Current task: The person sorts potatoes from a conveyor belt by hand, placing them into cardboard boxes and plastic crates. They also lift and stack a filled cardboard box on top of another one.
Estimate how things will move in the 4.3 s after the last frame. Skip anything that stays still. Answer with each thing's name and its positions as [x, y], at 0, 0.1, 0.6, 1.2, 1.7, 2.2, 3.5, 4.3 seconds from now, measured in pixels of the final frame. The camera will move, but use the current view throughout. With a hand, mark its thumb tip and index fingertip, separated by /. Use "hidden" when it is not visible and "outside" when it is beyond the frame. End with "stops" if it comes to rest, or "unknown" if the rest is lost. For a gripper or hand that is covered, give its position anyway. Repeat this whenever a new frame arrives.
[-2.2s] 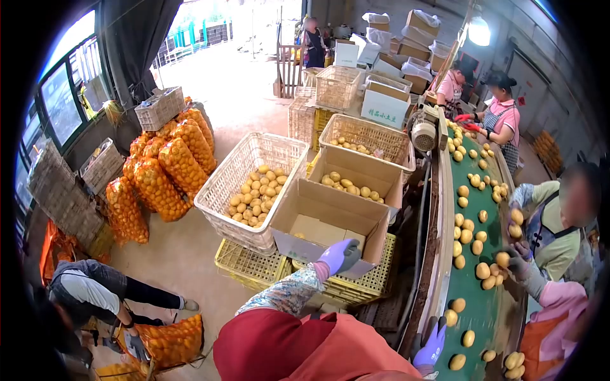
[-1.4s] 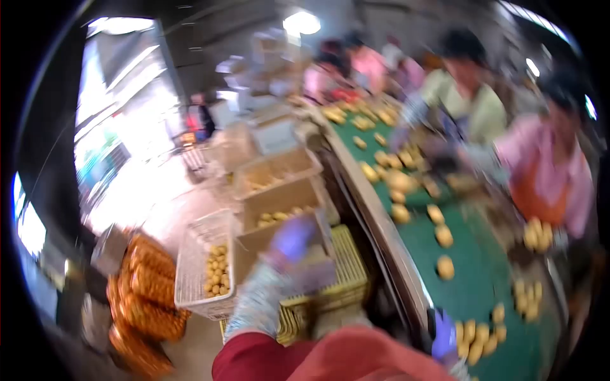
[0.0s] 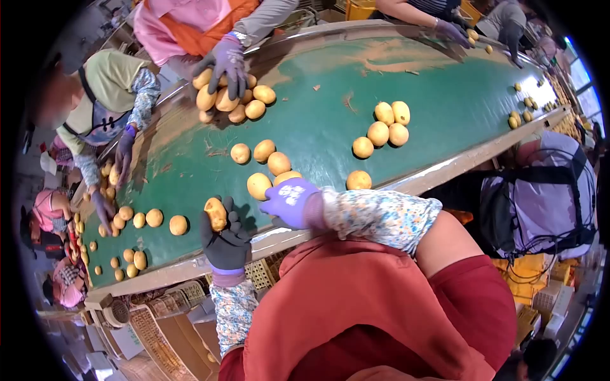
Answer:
blemished oblong potato: [216, 214] [215, 220] [265, 242] outside hidden hidden hidden hidden
yellow potato: [278, 210] [278, 210] [295, 260] outside hidden hidden hidden hidden
round yellow potato: hidden hidden hidden hidden [308, 313] [280, 296] hidden hidden
pale yellow potato: hidden hidden hidden hidden hidden [170, 272] [220, 164] [360, 112]
left hand: [197, 218]/[218, 199] [199, 224]/[218, 203] [255, 254]/[273, 232] outside [332, 308]/[285, 287] [272, 311]/[267, 284] [230, 189]/[208, 173] [330, 125]/[325, 110]
right hand: [277, 218]/[271, 209] [279, 214]/[271, 202] [377, 136]/[361, 120] [362, 147]/[343, 122] [375, 172]/[353, 148] [375, 189]/[356, 174] [427, 186]/[419, 169] [438, 145]/[429, 127]

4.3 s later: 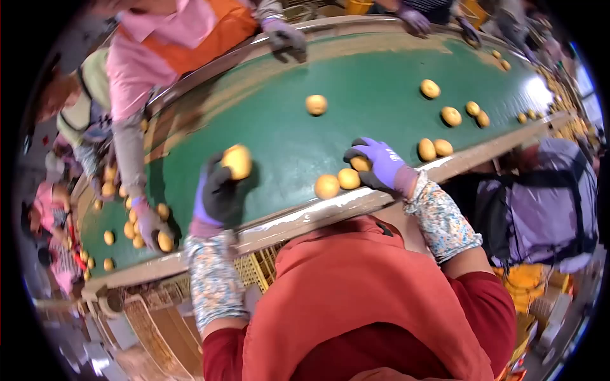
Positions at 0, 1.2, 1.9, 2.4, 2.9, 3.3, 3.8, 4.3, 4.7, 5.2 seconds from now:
pale yellow potato: [236, 162] [252, 372] hidden hidden hidden hidden hidden hidden hidden hidden
yellow potato: [361, 163] [248, 249] hidden hidden hidden hidden hidden hidden hidden hidden
round yellow potato: hidden hidden hidden [335, 151] [308, 176] [282, 200] hidden hidden hidden hidden
round tan potato: hidden hidden hidden [355, 133] [326, 138] [276, 167] [245, 350] hidden hidden hidden
left hand: [223, 171]/[227, 154] [235, 314]/[233, 290] [188, 306]/[179, 297] [312, 187]/[298, 162] [327, 147]/[319, 127] [266, 181]/[270, 162] [228, 346]/[227, 338] [298, 193]/[290, 170] [381, 186]/[388, 166] [321, 193]/[316, 171]
right hand: [359, 173]/[349, 154] [268, 249]/[245, 244] [372, 78]/[361, 68] [459, 134]/[457, 124] [391, 129]/[392, 110] [363, 181]/[351, 156] [358, 180]/[347, 166] [387, 199]/[381, 179] [412, 177]/[412, 166] [396, 159]/[391, 141]

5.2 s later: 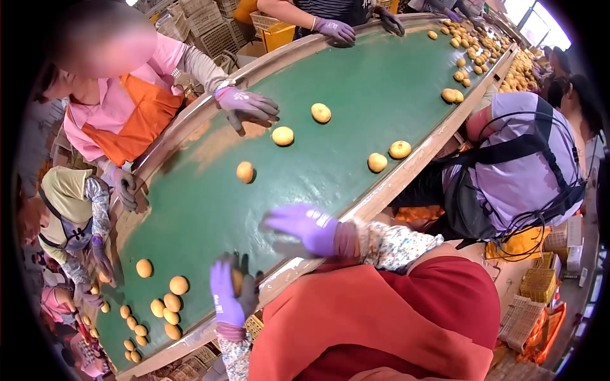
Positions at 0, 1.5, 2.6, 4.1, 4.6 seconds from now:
left hand: [239, 280]/[227, 264] [264, 291]/[255, 275] [248, 281]/[239, 269] [245, 281]/[234, 265] [245, 282]/[229, 265]
right hand: [281, 239]/[271, 222] [272, 279]/[263, 264] [267, 296]/[255, 280] [266, 292]/[251, 280] [289, 250]/[280, 239]

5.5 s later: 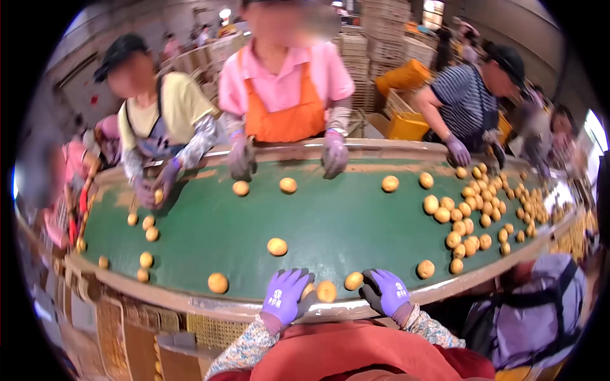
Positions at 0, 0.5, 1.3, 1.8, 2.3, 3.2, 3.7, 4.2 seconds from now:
oval yellow potato: hidden hidden hidden [386, 263] [382, 271] [438, 269] [472, 260] [484, 272]
large tan potato: hidden hidden hidden hidden [434, 206] [464, 278] [497, 272] [508, 286]
small yellow potato: hidden hidden hidden hidden hidden [459, 258] [491, 256] [500, 273]
round yellow potato: hidden hidden hidden hidden hidden [491, 199] [492, 226] [514, 272]
left hand: [313, 293]/[311, 281] [343, 295]/[340, 279] [291, 288]/[280, 274] [331, 271]/[316, 256] [423, 265]/[406, 250] [471, 259]/[469, 252] [503, 253]/[498, 248] [501, 272]/[501, 264]
right hand: [365, 289]/[367, 275] [389, 287]/[389, 274] [423, 290]/[424, 275] [470, 228]/[472, 216] [433, 211]/[432, 203] [479, 217]/[479, 207] [492, 234]/[490, 216] [515, 262]/[513, 240]

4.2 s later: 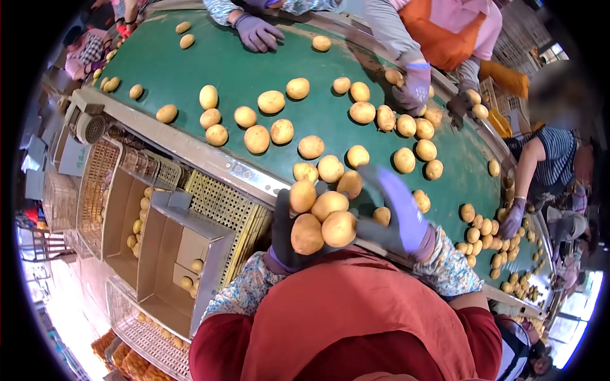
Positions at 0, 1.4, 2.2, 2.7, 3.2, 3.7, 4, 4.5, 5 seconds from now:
oval yellow potato: [330, 206] [195, 284] hidden hidden hidden hidden hidden hidden hidden
small yellow potato: [302, 196] [180, 288] hidden hidden hidden hidden hidden hidden hidden
round yellow potato: [339, 229] [198, 275] hidden hidden hidden hidden hidden hidden hidden
yellow potato: hidden hidden [252, 102] [195, 241] hidden hidden hidden hidden hidden
brownish potato: hidden hidden hidden [471, 194] [456, 187] [500, 260] [496, 282] [493, 275] [493, 275]
tan potato: hidden hidden [412, 160] [412, 160] [412, 160] [399, 148] [416, 156] [423, 304] hidden
large blemished potato: hidden hidden hidden [497, 232] [497, 232] [497, 232] [497, 232] [497, 232] [508, 243]
left hand: [303, 196]/[317, 188] [179, 294]/[186, 287] [270, 126]/[255, 105] [205, 235]/[192, 228] [397, 263]/[386, 251] [407, 151]/[403, 132] [426, 164]/[422, 146] [435, 294]/[426, 311] [459, 293]/[462, 291]
right hand: [355, 215]/[363, 169] [159, 187]/[158, 162] [431, 268]/[436, 252] [469, 273]/[471, 263] [455, 197]/[458, 177] [511, 265]/[500, 257] [509, 281]/[497, 274] [510, 253]/[511, 242] [510, 248]/[506, 234]

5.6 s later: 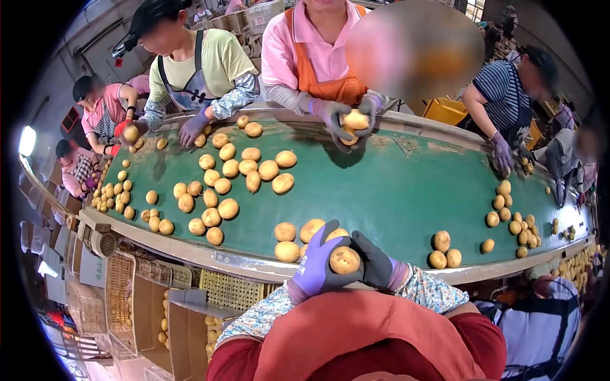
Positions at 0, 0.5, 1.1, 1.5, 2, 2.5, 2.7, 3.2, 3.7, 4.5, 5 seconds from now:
large blemished potato: [344, 260] [320, 236] [386, 274] [338, 333] outside hidden hidden hidden hidden hidden hidden
large yellow potato: [337, 238] [341, 237] [375, 254] [326, 315] outside hidden hidden hidden hidden hidden hidden
golden potato: hidden hidden hidden hidden hidden hidden [461, 226] [438, 217] [429, 229] [424, 271] [446, 274]
oval yellow potato: hidden hidden hidden hidden hidden hidden hidden [482, 239] [465, 230] [407, 244] [424, 248]
left hand: [355, 275]/[348, 240] [344, 248]/[336, 230] [372, 254]/[383, 246] [320, 317]/[334, 311] outside [352, 269]/[340, 253] [391, 261]/[382, 243] [433, 235]/[440, 216] [407, 228]/[424, 222] [396, 241]/[411, 234] [432, 262]/[420, 240]
right hand: [355, 232]/[327, 241] [382, 261]/[379, 241] [419, 272]/[410, 267] [410, 270]/[403, 261] [421, 274]/[415, 266] [492, 240]/[493, 230] [526, 241]/[526, 234] [514, 242]/[516, 231] [464, 236]/[464, 224] [480, 274]/[483, 256] [486, 271]/[490, 255]

